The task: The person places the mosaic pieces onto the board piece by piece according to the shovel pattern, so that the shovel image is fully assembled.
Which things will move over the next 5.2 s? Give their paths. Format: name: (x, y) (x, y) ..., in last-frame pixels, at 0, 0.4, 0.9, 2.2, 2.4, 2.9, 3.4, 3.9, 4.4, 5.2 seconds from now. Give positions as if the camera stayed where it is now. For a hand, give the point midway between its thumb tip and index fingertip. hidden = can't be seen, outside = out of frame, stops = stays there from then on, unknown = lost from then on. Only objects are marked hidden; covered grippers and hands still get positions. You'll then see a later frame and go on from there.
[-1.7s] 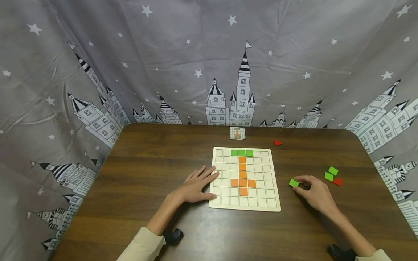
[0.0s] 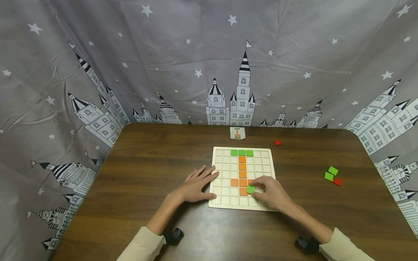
green square tile: (333, 170) (333, 170) (333, 170) (333, 170) (333, 170) (333, 170) (332, 170) (333, 168) (302, 168) (252, 186)
right hand: (243, 189) (245, 192) (244, 192) (300, 172) (310, 170) (324, 167) (323, 167) (322, 166) (293, 167) (242, 185)

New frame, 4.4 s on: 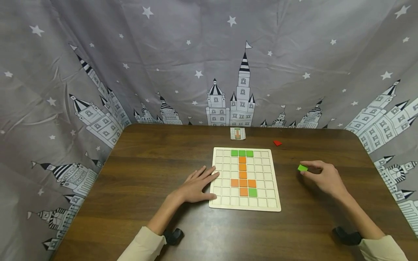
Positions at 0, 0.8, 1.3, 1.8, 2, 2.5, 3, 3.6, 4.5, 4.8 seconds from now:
green square tile: (302, 168) (252, 186) (241, 192) (238, 192) (237, 192) stops
right hand: (293, 167) (243, 185) (231, 192) (228, 192) (227, 192) (225, 192) (225, 192) (239, 186) (314, 171) (319, 176)

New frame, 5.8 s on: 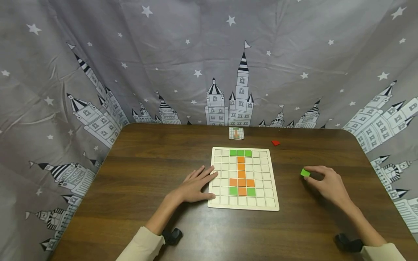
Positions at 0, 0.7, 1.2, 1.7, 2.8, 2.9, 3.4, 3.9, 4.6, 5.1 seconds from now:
green square tile: (305, 173) (260, 187) (246, 199) (243, 200) stops
right hand: (297, 172) (251, 187) (237, 200) (234, 201) (242, 193) (247, 188) (265, 169) (275, 155) (270, 144) (266, 141)

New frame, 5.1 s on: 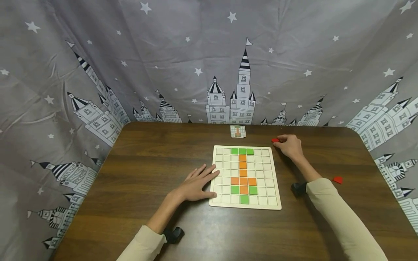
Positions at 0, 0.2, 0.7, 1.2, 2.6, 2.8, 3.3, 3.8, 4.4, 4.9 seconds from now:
red quarter-circle tile: (276, 141) (275, 140) (274, 140) (274, 140) (262, 152) (258, 157) (241, 189) (238, 197) stops
right hand: (268, 140) (265, 139) (265, 138) (265, 139) (252, 152) (248, 158) (230, 189) (227, 198) stops

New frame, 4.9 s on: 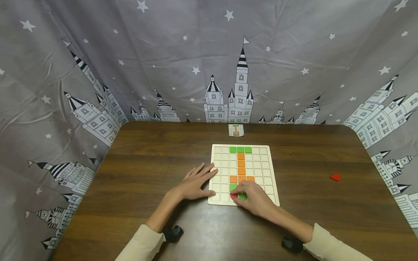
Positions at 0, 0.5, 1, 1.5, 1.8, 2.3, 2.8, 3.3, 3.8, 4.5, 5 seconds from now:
red quarter-circle tile: (336, 177) (336, 177) (336, 177) (336, 177) (336, 177) (336, 177) (334, 175) (332, 178) (331, 178) (295, 178) (263, 192)
right hand: (224, 196) (224, 196) (224, 196) (245, 186) (290, 175) (331, 180) (322, 176) (319, 177) (322, 178) (284, 178) (253, 191)

